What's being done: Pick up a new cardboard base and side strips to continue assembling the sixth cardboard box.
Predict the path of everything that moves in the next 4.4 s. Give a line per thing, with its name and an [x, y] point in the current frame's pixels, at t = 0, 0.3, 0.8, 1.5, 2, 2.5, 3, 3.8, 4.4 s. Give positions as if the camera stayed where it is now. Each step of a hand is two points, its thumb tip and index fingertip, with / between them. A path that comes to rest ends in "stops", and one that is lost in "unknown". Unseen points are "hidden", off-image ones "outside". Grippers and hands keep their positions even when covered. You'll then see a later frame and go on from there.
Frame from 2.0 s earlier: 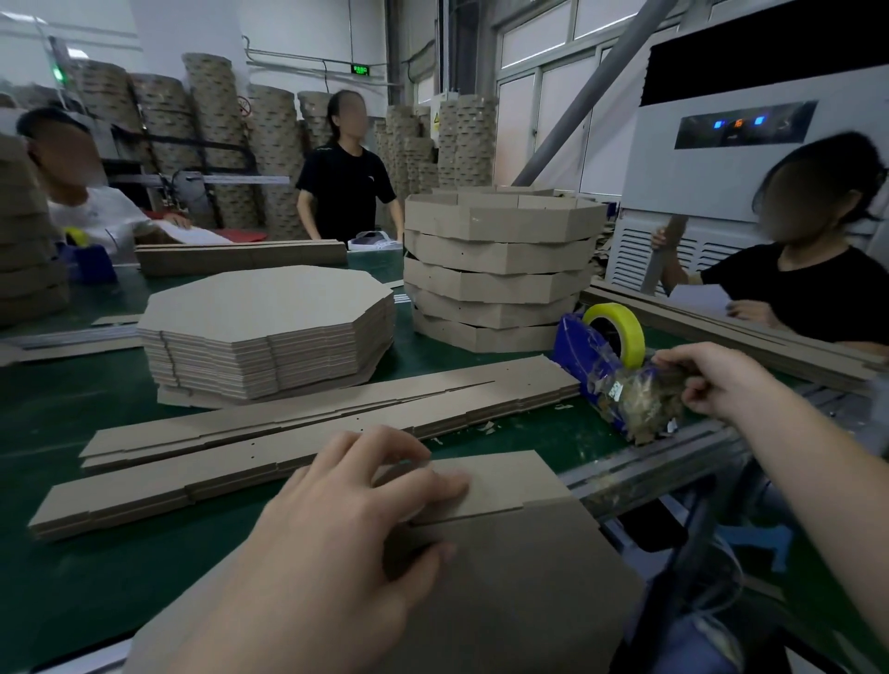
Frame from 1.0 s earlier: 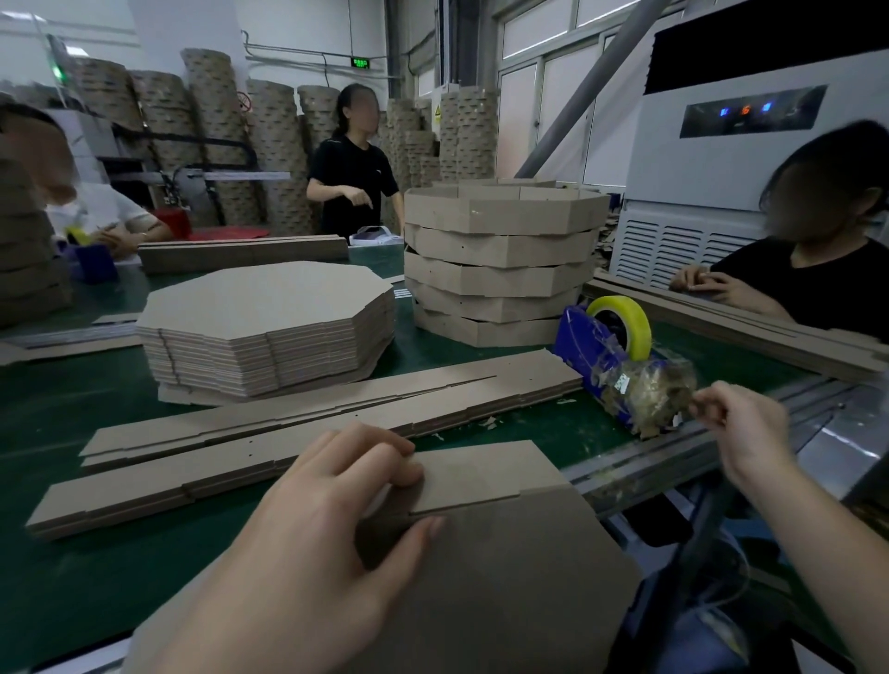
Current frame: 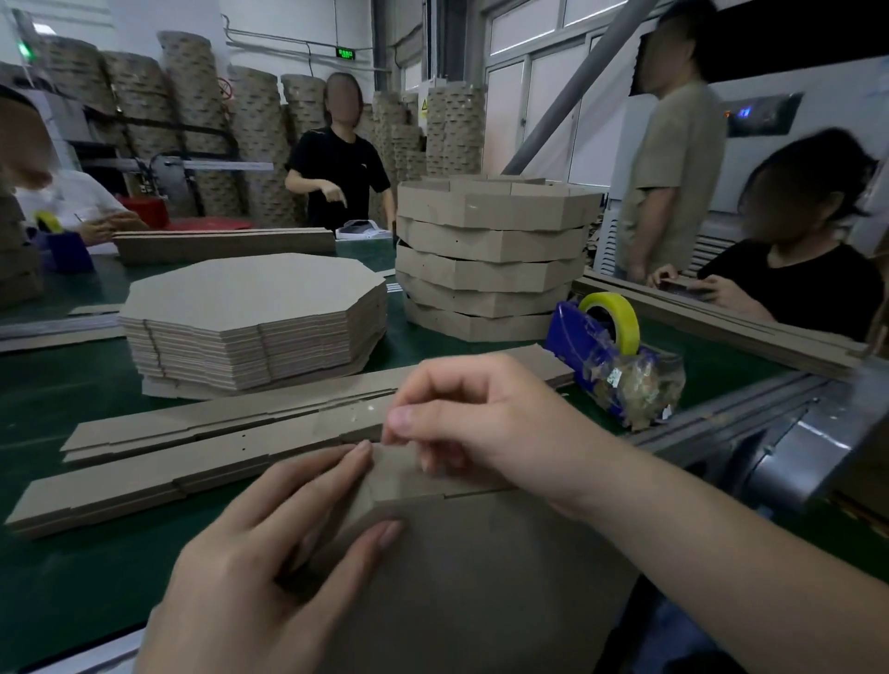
polygonal cardboard box: [438, 577] [423, 566] [409, 571] [409, 575] [414, 570] [417, 563] [430, 551] [440, 534] [445, 524]
strip of clear tape: [368, 414] [351, 439] [357, 442] [379, 482] [384, 478] hidden hidden hidden hidden
left hand: [397, 555]/[388, 467] [416, 544]/[406, 464] [422, 540]/[381, 479] [411, 516]/[382, 487] [408, 526]/[388, 520] [407, 517]/[420, 478] [422, 518]/[454, 469] [427, 508]/[455, 462] [430, 494]/[457, 451]
right hand: [383, 417]/[386, 435] [377, 429]/[377, 446] [383, 431]/[391, 454] [410, 465]/[432, 482] [390, 478]/[446, 491] [426, 459]/[497, 457] [659, 336]/[671, 361] [657, 350]/[661, 354] [705, 368]/[720, 372]

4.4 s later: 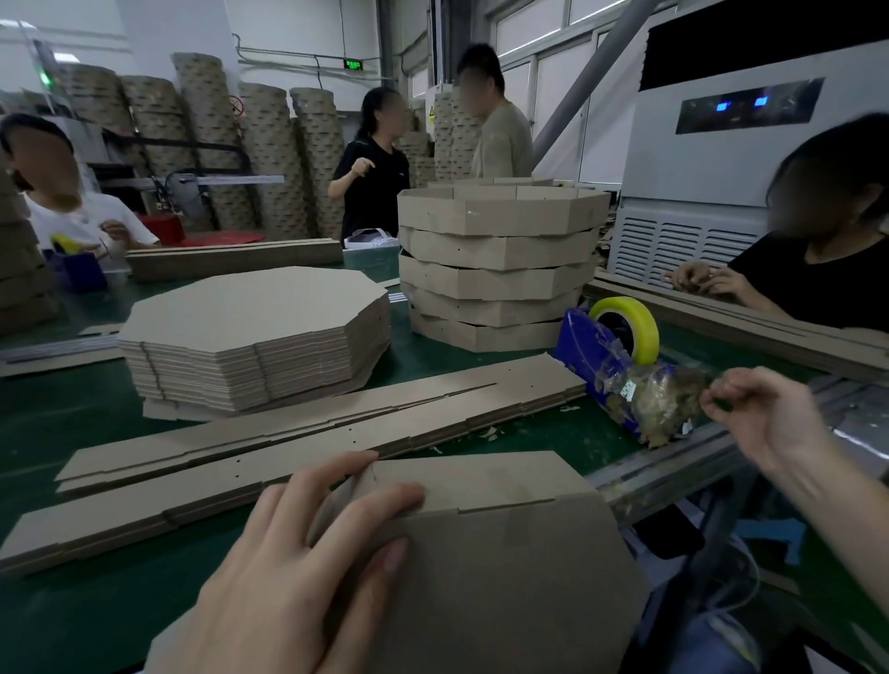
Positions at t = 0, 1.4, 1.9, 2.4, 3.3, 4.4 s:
polygonal cardboard box: [431, 581] [442, 610] [445, 616] [452, 617] [437, 613] [443, 644]
strip of clear tape: [690, 384] [389, 490] [407, 492] [406, 501] hidden hidden
right hand: [727, 379]/[744, 385] [413, 475]/[431, 492] [416, 482]/[462, 497] [400, 488]/[476, 513] [487, 582]/[442, 485] [525, 578]/[477, 471]

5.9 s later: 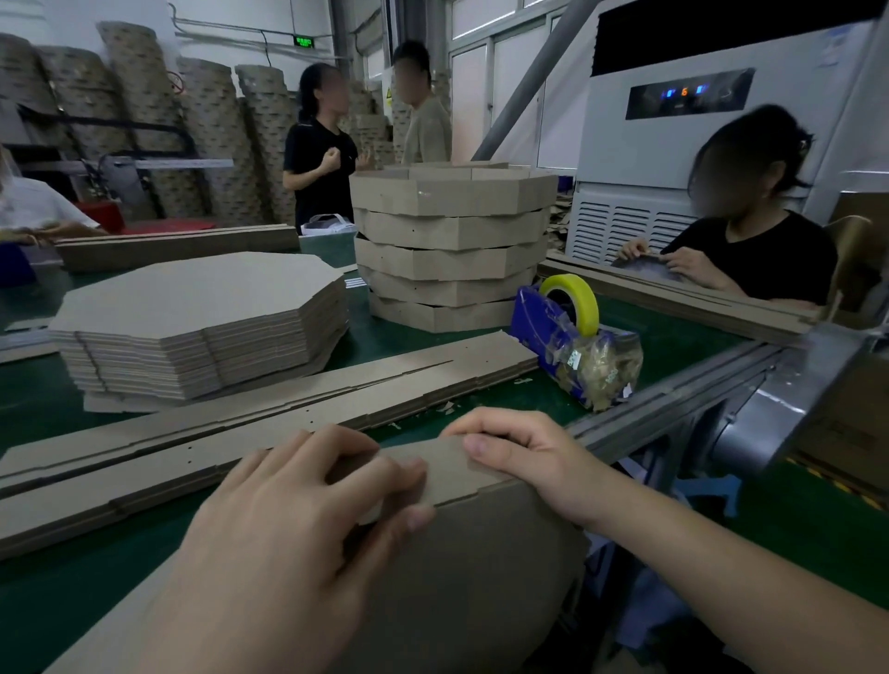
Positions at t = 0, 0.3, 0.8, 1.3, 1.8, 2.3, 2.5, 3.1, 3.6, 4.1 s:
polygonal cardboard box: [368, 577] [373, 568] [378, 567] [393, 552] [387, 555] [377, 567] [368, 574] [367, 582] [354, 584] [324, 587]
strip of clear tape: hidden hidden hidden [625, 317] [643, 395] [446, 482] [439, 494] [433, 502] hidden hidden
left hand: [426, 506]/[423, 494] [422, 489]/[421, 480] [424, 490]/[427, 480] [432, 484]/[432, 469] [428, 487]/[426, 473] [423, 506]/[426, 488] [420, 513]/[425, 490] [436, 491]/[446, 490] [451, 485]/[432, 509] [445, 556]/[423, 485]
right hand: [462, 438]/[434, 444] [599, 311]/[590, 314] [612, 329]/[608, 332] [644, 323]/[647, 326] [653, 386]/[652, 395] [432, 517]/[422, 521] [449, 505]/[418, 520] [480, 525]/[411, 552] [505, 558]/[450, 597] [505, 516]/[500, 459]

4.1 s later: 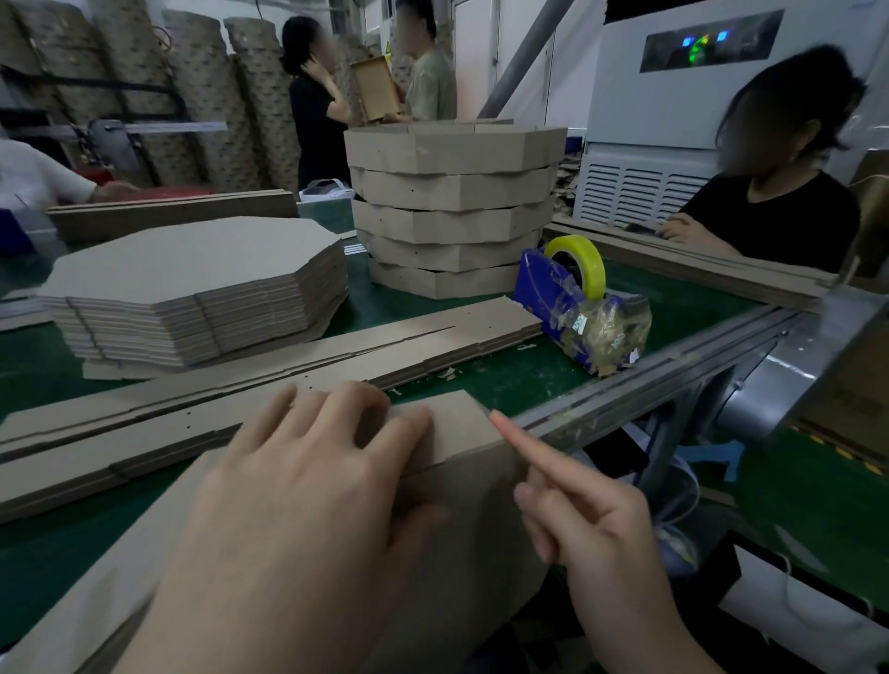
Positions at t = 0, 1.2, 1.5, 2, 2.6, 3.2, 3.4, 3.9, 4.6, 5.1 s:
polygonal cardboard box: [320, 549] [342, 558] [350, 552] [347, 561] [345, 578] [353, 592] [361, 590] [377, 590] [360, 598] [352, 605]
strip of clear tape: hidden hidden hidden hidden hidden hidden hidden [636, 318] [471, 395] [451, 462]
left hand: [442, 519]/[421, 449] [448, 480]/[458, 455] [449, 474]/[458, 451] [444, 475]/[457, 451] [444, 465]/[460, 436] [454, 466]/[470, 434] [452, 464]/[467, 433] [456, 470]/[476, 426] [453, 493]/[432, 446] [449, 498]/[432, 435]
right hand: [504, 479]/[499, 422] [475, 411]/[463, 408] [472, 419]/[462, 410] [467, 416]/[449, 410] [501, 371]/[476, 369] [617, 288]/[626, 299] [621, 291]/[624, 294] [655, 323]/[673, 330] [485, 438]/[479, 447] [465, 462]/[463, 506]

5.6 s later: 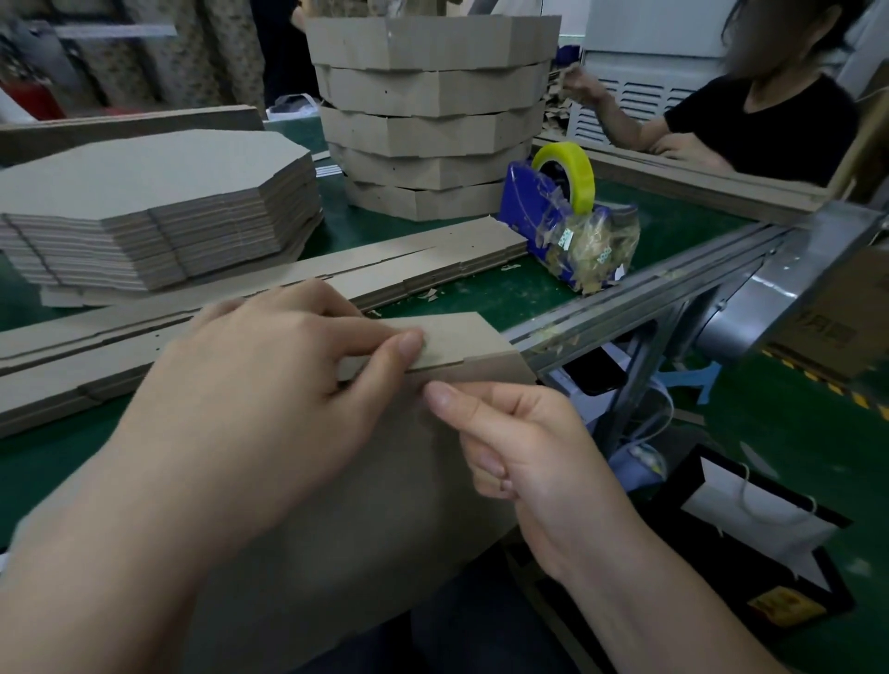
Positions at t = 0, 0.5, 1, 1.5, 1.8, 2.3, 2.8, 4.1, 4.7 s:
polygonal cardboard box: [313, 493] [300, 492] [283, 502] [346, 463] [311, 479] [325, 464] [326, 450] [322, 458] [310, 463]
strip of clear tape: hidden hidden hidden hidden hidden hidden hidden [533, 241] [416, 362]
left hand: [425, 331]/[431, 347] [423, 378]/[394, 356] [492, 378]/[470, 361] [395, 410]/[412, 301] [444, 369]/[450, 356] [428, 362]/[443, 357] [428, 355]/[440, 350] [425, 387]/[404, 358] [409, 412]/[387, 360]
right hand: [434, 401]/[411, 413] [532, 349]/[512, 389] [522, 341]/[491, 324] [517, 315]/[495, 313] [455, 317]/[438, 317] [476, 304]/[448, 326] [609, 187]/[600, 209] [539, 260]/[530, 268] [436, 365]/[415, 399]

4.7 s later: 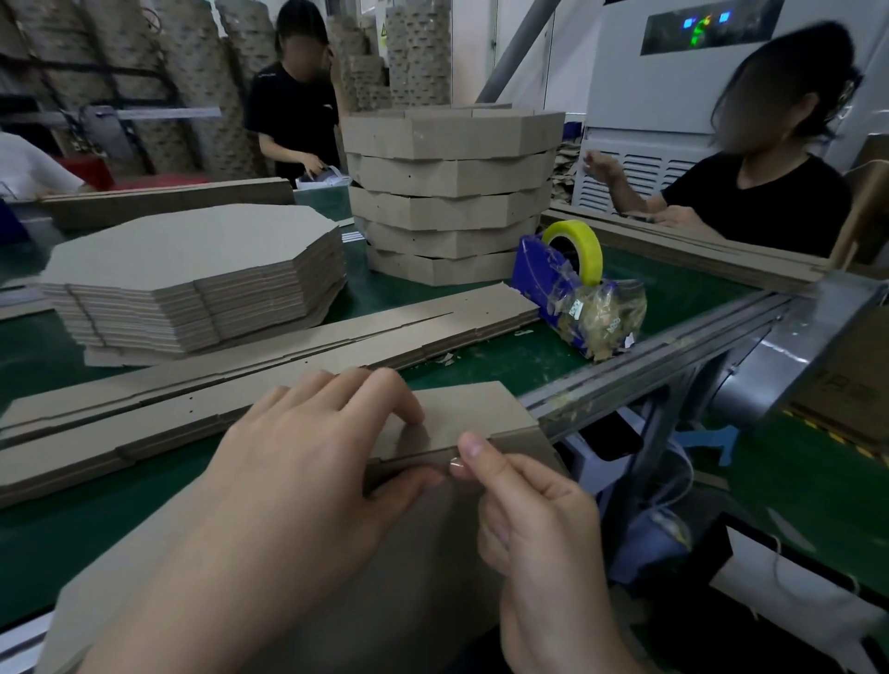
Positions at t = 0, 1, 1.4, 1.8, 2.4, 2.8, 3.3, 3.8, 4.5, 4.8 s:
polygonal cardboard box: [340, 539] [326, 527] [338, 526] [324, 519] [314, 516] [300, 522] [293, 524] [300, 521] [305, 505] [308, 501]
strip of clear tape: hidden hidden hidden hidden [642, 319] [557, 325] [411, 410] [426, 409] hidden hidden
left hand: [434, 489]/[414, 437] [435, 423]/[415, 442] [432, 488]/[413, 447] [420, 493]/[402, 440] [402, 476]/[407, 421] [419, 462]/[390, 443] [414, 458]/[366, 438] [407, 456]/[410, 439] [399, 447]/[421, 407] [402, 453]/[425, 405]
right hand: [462, 447]/[440, 475] [495, 417]/[483, 472] [617, 269]/[614, 282] [618, 277]/[615, 280] [658, 321]/[647, 334] [557, 328]/[571, 337] [441, 402]/[447, 422] [436, 410]/[466, 431] [586, 265]/[596, 274] [606, 276]/[607, 284]

